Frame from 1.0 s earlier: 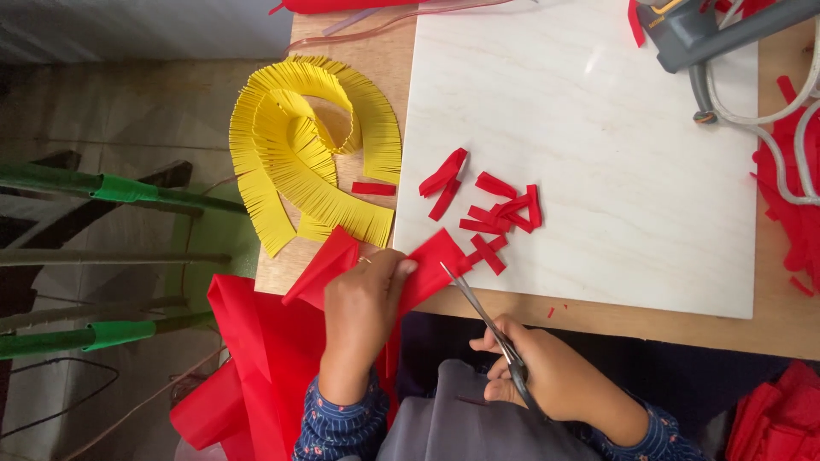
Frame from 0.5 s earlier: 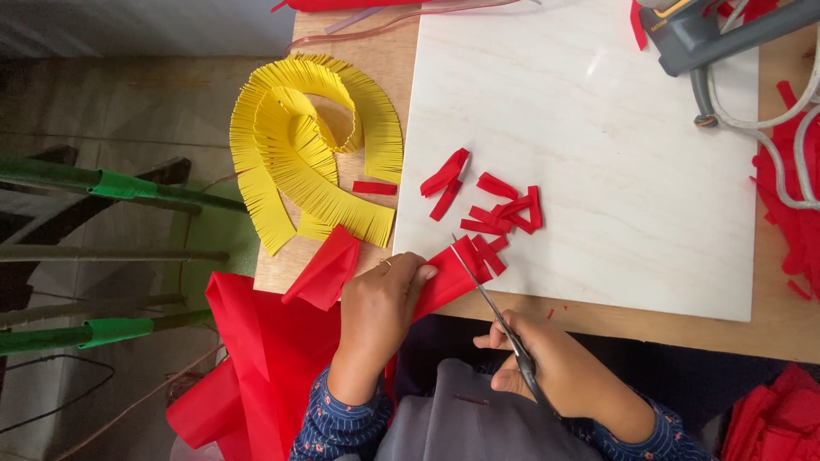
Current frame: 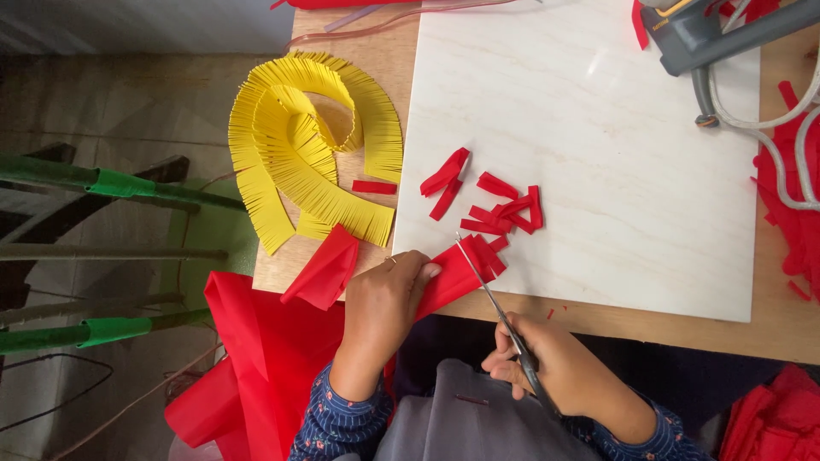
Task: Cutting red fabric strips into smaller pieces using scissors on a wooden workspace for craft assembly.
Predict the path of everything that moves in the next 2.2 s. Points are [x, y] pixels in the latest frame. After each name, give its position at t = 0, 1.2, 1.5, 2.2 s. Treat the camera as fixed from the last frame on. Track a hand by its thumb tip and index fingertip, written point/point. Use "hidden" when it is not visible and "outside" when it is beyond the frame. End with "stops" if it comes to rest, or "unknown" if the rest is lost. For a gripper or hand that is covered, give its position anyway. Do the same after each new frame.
right hand: [493, 363]/[509, 358] [489, 383]/[501, 359] [495, 370]/[502, 358] [495, 357]/[512, 359]

